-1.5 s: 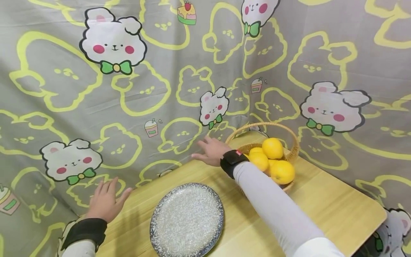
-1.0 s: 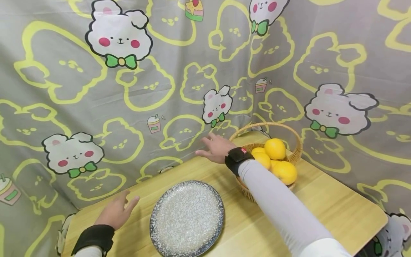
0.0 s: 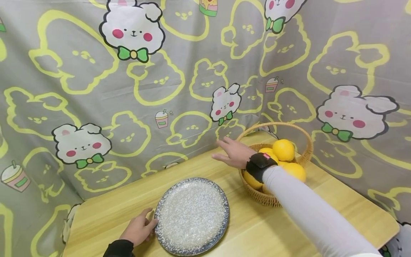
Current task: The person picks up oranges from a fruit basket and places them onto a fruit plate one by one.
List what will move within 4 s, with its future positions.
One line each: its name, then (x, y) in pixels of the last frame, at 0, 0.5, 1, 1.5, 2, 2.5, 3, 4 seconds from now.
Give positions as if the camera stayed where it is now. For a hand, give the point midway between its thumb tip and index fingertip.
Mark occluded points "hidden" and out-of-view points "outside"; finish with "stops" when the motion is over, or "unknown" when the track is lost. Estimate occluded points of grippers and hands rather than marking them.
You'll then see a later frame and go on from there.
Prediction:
left hand: (158, 216) (161, 214) (162, 210) (162, 206) (156, 198) (158, 200) (159, 202) (161, 206)
right hand: (218, 151) (240, 160) (261, 157) (260, 159) stops

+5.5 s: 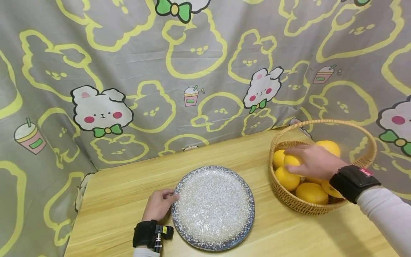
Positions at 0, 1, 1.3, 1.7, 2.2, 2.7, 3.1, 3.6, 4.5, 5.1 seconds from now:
orange: (295, 163) (260, 174) (248, 182) (239, 188) (232, 191) stops
right hand: (289, 160) (255, 175) (243, 184) (234, 190) (228, 194) (228, 197) stops

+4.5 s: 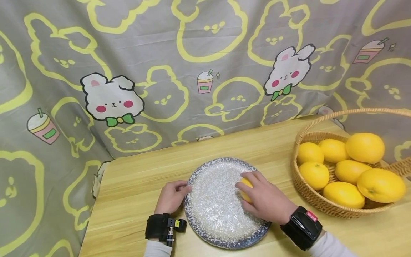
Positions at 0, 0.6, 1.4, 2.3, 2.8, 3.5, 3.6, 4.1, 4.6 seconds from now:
right hand: (244, 195) (244, 195) (245, 195) (249, 185) (270, 176) (306, 176) (311, 177) (333, 179) (354, 181)

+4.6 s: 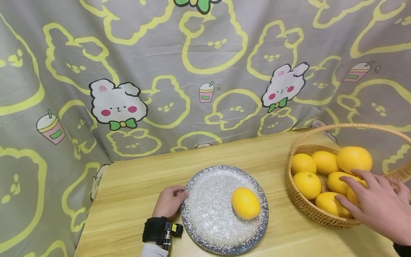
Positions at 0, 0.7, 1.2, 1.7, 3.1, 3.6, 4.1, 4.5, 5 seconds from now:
orange: (366, 193) (366, 193) (366, 193) (366, 193) (365, 193) (365, 192) (367, 190) (362, 188) (353, 187)
right hand: (344, 190) (350, 190) (350, 186) (354, 185) (356, 187) (356, 187) (357, 186) (351, 183) (344, 183)

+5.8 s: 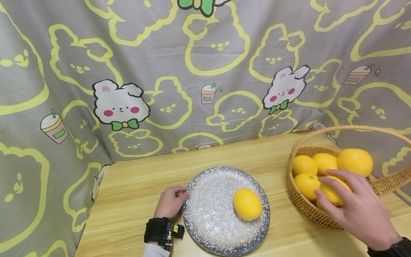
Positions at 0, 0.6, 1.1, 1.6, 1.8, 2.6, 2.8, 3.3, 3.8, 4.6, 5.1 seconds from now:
orange: (336, 191) (316, 200) (305, 208) (292, 216) (286, 221) (260, 235) (254, 235) (241, 236) (233, 235) (236, 233) (239, 230)
right hand: (325, 190) (305, 199) (294, 208) (280, 218) (273, 224) (247, 238) (241, 240) (228, 241) (222, 245) (226, 241) (230, 238)

